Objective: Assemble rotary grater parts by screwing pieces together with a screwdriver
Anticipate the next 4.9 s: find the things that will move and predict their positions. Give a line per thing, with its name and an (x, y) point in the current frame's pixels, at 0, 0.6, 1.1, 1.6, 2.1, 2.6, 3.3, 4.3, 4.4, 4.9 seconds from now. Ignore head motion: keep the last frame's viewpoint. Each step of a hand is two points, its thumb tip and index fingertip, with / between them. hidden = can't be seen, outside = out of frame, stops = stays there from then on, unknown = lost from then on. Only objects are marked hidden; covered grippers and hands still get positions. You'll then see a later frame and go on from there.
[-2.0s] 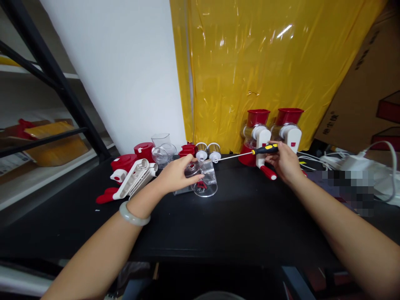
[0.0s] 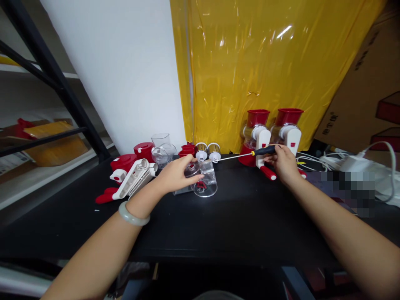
right hand: (272, 144)/(271, 146) (273, 149)/(271, 148) (267, 146)/(270, 148) (270, 144)/(269, 150) (266, 148)/(269, 147) stops

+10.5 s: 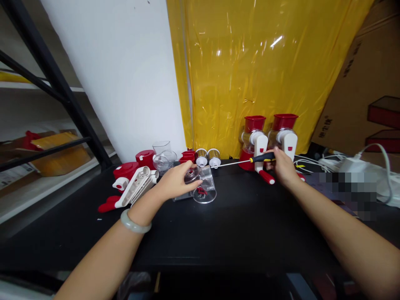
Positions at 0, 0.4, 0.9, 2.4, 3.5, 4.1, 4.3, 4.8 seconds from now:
right hand: (271, 147)/(266, 154) (267, 150)/(268, 151) (269, 148)/(267, 152) (269, 147)/(266, 152) (267, 149)/(269, 152) (269, 149)/(268, 154) (266, 149)/(269, 155) (268, 156)/(269, 152)

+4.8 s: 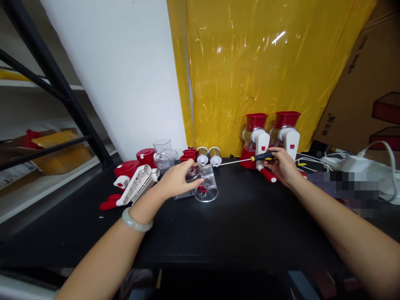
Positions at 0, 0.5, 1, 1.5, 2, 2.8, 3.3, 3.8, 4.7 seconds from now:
right hand: (270, 154)/(271, 150) (271, 157)/(272, 150) (272, 152)/(273, 149) (267, 149)/(272, 148) (268, 149)/(271, 147) (267, 150)/(269, 147) (268, 148)/(269, 150) stops

